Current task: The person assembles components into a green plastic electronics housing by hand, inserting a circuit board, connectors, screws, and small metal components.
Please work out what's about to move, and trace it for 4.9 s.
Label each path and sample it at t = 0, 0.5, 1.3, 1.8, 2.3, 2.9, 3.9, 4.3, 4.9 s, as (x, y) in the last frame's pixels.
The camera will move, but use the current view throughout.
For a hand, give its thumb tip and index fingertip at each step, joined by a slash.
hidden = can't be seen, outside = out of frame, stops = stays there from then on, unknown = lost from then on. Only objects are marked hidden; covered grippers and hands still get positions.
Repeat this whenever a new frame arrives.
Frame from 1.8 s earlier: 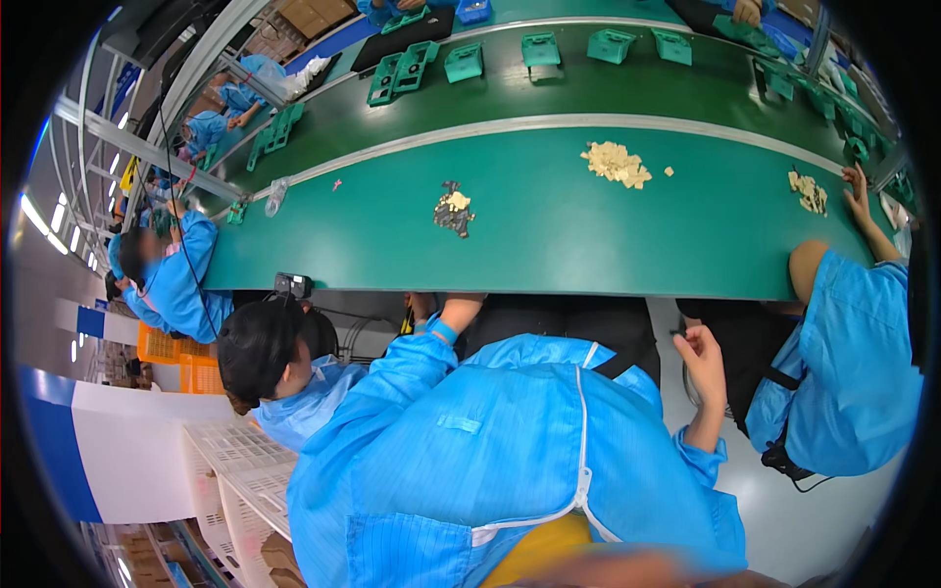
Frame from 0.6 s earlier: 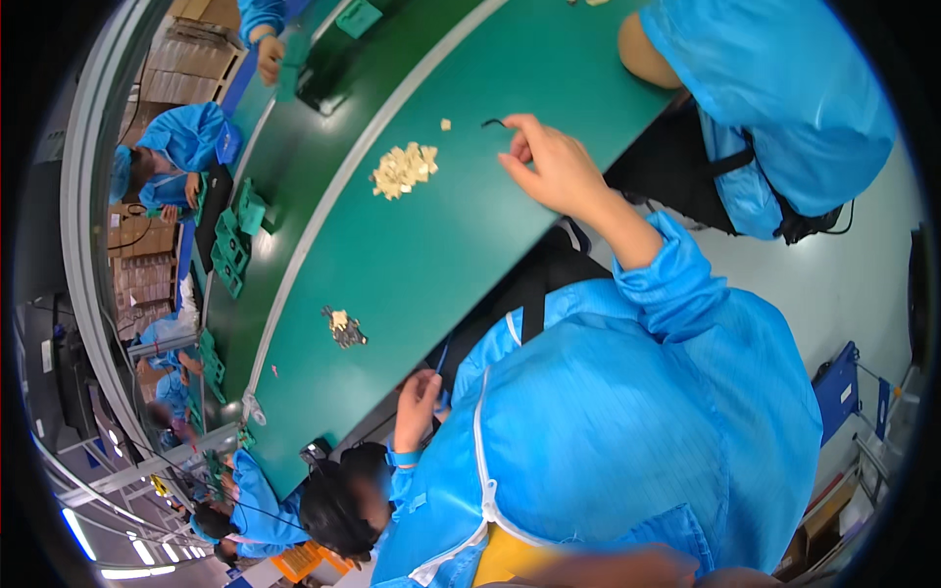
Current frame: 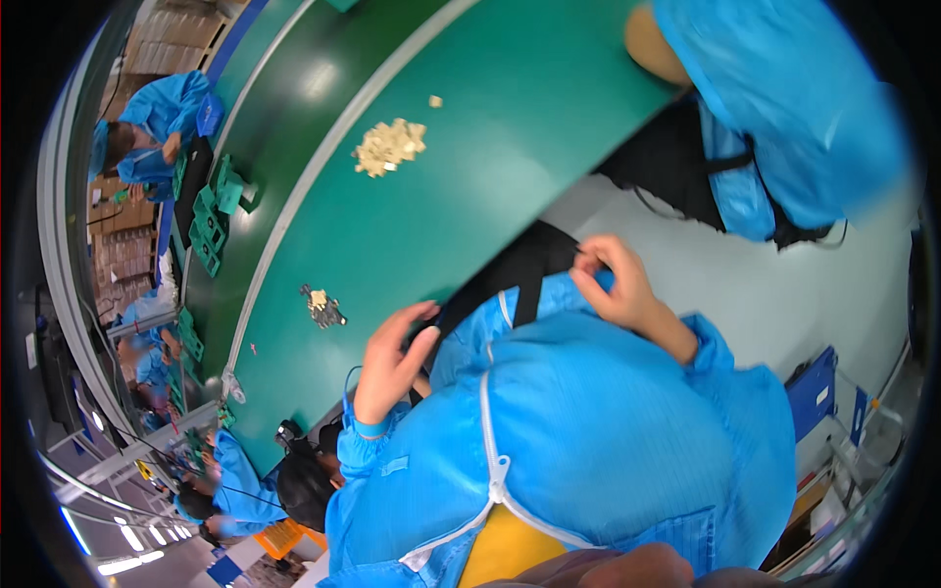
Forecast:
small black flex cable: (579, 248) (412, 89) (422, 79) (410, 77) (410, 76) (422, 66) (393, 88) stops
left hand: (435, 333)/(432, 308) (487, 245)/(493, 230) (490, 227)/(506, 215) (489, 224)/(499, 213) (491, 225)/(497, 214) (507, 224)/(512, 216) (485, 238)/(491, 226) stops
right hand: (576, 268)/(582, 244) (426, 114)/(415, 86) (436, 91)/(425, 74) (424, 86)/(415, 74) (424, 88)/(418, 75) (439, 77)/(431, 63) (409, 102)/(404, 84) unknown

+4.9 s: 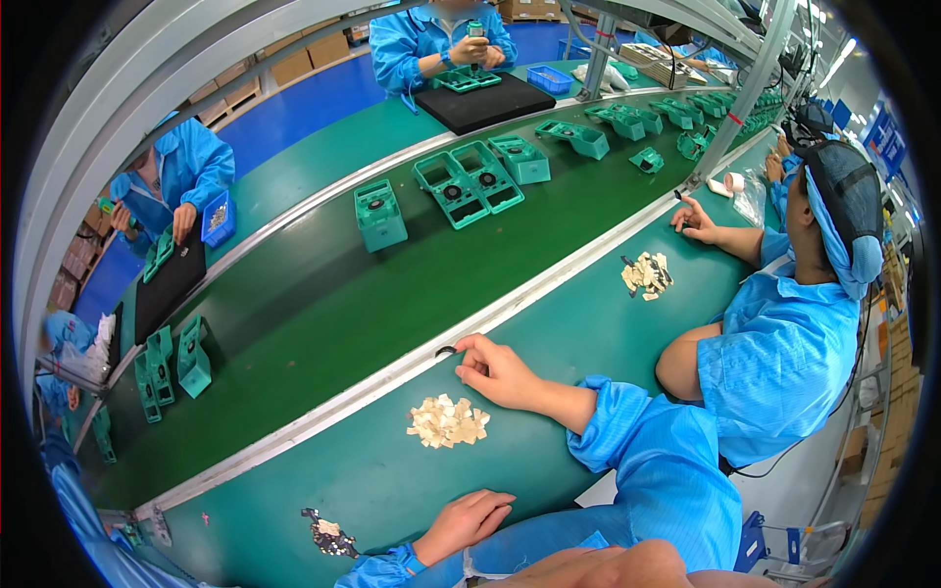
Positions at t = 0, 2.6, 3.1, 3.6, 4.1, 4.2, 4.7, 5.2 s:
small black flex cable: (445, 350) (470, 333) (471, 337) (480, 327) (491, 318) (496, 307) (494, 315) (507, 284)
left hand: (508, 510)/(513, 498) (533, 492)/(536, 480) unknown
right hand: (460, 371)/(458, 350) (484, 354)/(481, 333) (486, 357)/(483, 337) (494, 347)/(491, 327) (507, 338)/(502, 317) (512, 329)/(507, 311) (511, 338)/(502, 312) (519, 317)/(512, 292)

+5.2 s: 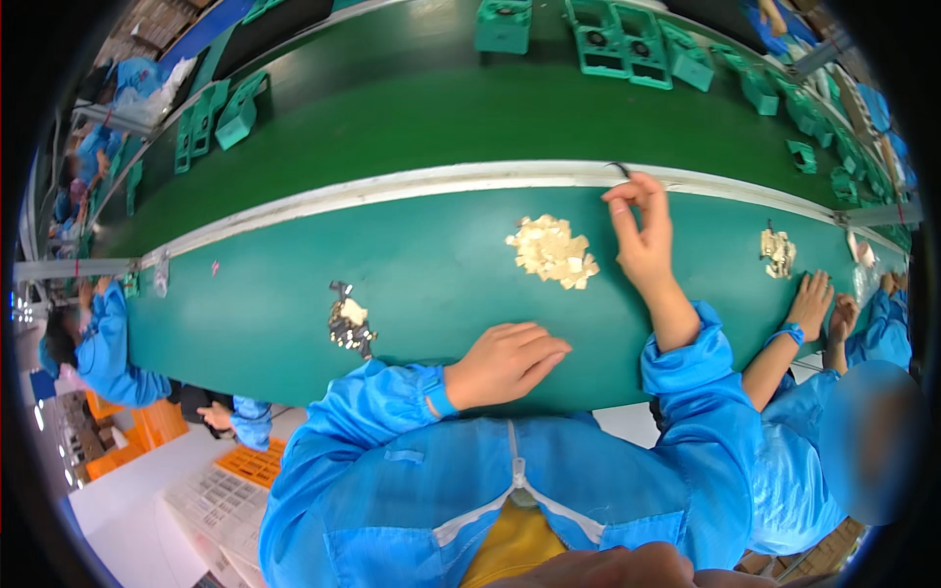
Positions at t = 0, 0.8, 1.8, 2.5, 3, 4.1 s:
small black flex cable: (619, 168) (467, 242) (475, 237) (488, 228) (518, 211) (517, 206)
left hand: (558, 356)/(564, 349) (547, 358)/(551, 351) (551, 356)/(555, 352) (552, 355)/(556, 351) (545, 374)/(555, 365) (534, 376)/(542, 366)
right hand: (610, 208)/(619, 178) (506, 277)/(483, 239) (521, 263)/(490, 234) (532, 257)/(501, 226) (553, 246)/(531, 213) (528, 277)/(532, 209)

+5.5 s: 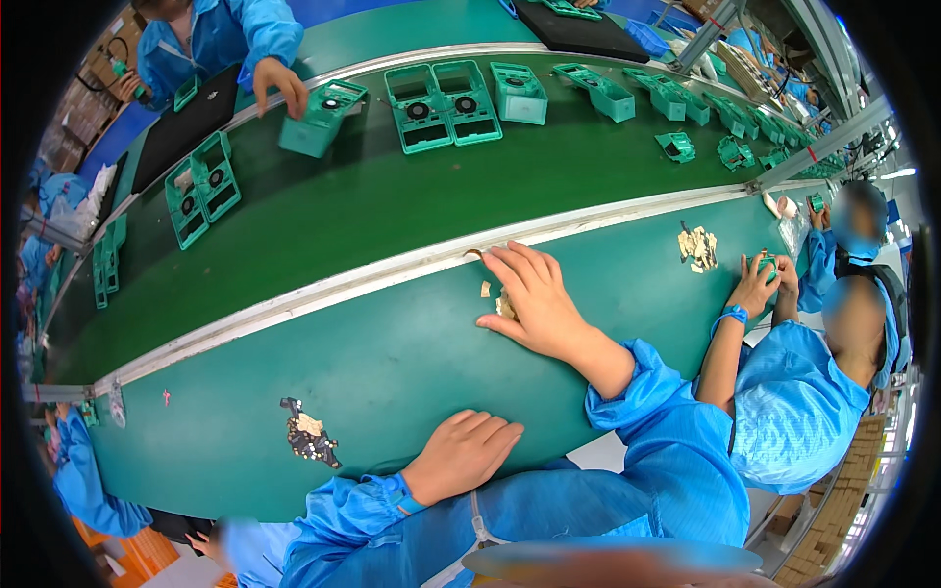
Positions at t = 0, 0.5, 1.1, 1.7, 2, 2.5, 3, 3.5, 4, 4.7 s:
small black flex cable: (473, 251) (467, 258) (458, 273) (458, 272) (489, 240) (532, 229) (504, 249) (475, 270) (511, 246) (544, 210)
left hand: (511, 443)/(517, 430) (511, 441)/(517, 429) (513, 438)/(520, 427) (513, 437)/(520, 426) (513, 436)/(520, 426) (515, 436)/(523, 425) (521, 437)/(527, 425) (522, 429)/(526, 419) (526, 432)/(528, 421) (543, 455)/(526, 446)
right hand: (484, 324)/(487, 256) (484, 330)/(483, 261) (482, 344)/(474, 274) (483, 343)/(474, 274) (498, 303)/(502, 247) (522, 298)/(534, 233) (541, 303)/(549, 218) (510, 337)/(492, 271) (536, 304)/(526, 246) (547, 282)/(556, 214)

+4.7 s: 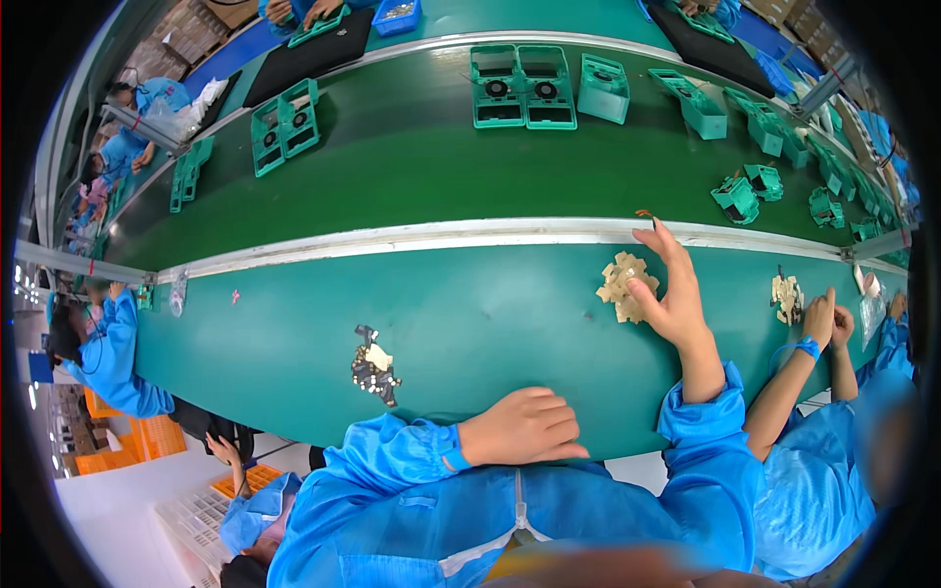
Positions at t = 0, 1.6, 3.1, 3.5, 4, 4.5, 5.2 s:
small black flex cable: (645, 213) (652, 221) hidden hidden (648, 324) (639, 298) (643, 348)
green plastic housing: (826, 210) (826, 210) (819, 208) (777, 184) (584, 362) (572, 412) (556, 402)
left hand: (577, 448)/(565, 435) (583, 443)/(575, 429) (599, 432)/(601, 377) (615, 425)/(615, 365) (565, 375)/(543, 325) (538, 405)/(538, 370) (552, 457)/(534, 383)
right hand: (631, 283)/(656, 219) (638, 279)/(658, 227) (822, 206)/(845, 223) (798, 200)/(805, 199) (613, 371)/(648, 329) (610, 365)/(644, 312) (632, 390)/(635, 353)

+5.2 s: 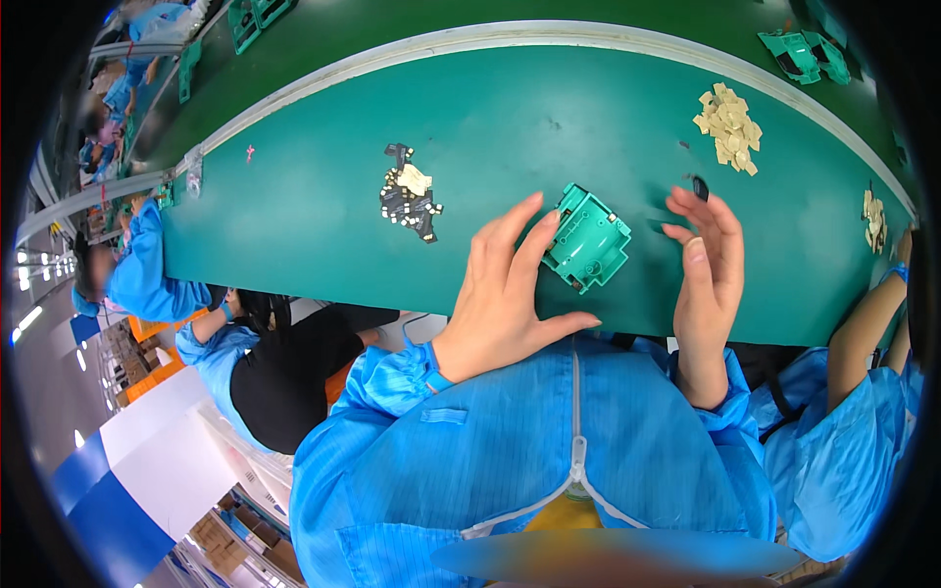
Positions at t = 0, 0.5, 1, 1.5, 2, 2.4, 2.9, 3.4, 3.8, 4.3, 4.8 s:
small black flex cable: (700, 188) (658, 271) (646, 285) (639, 285) (638, 283) (638, 280) (635, 281) (635, 281) (636, 281) (639, 272) (624, 277)
left hand: (577, 312)/(555, 208) (584, 298)/(568, 184) (592, 286)/(590, 196) (592, 287)/(595, 204) (594, 286)/(599, 204) (594, 284)/(600, 203) (594, 286)/(600, 206) (592, 285)/(598, 205) (594, 287)/(598, 209) (596, 282)/(599, 206) (586, 285)/(586, 216)
right hand: (683, 241)/(690, 195) (661, 266)/(669, 263) (634, 289)/(651, 285) (628, 293)/(651, 289) (623, 293)/(646, 288) stops

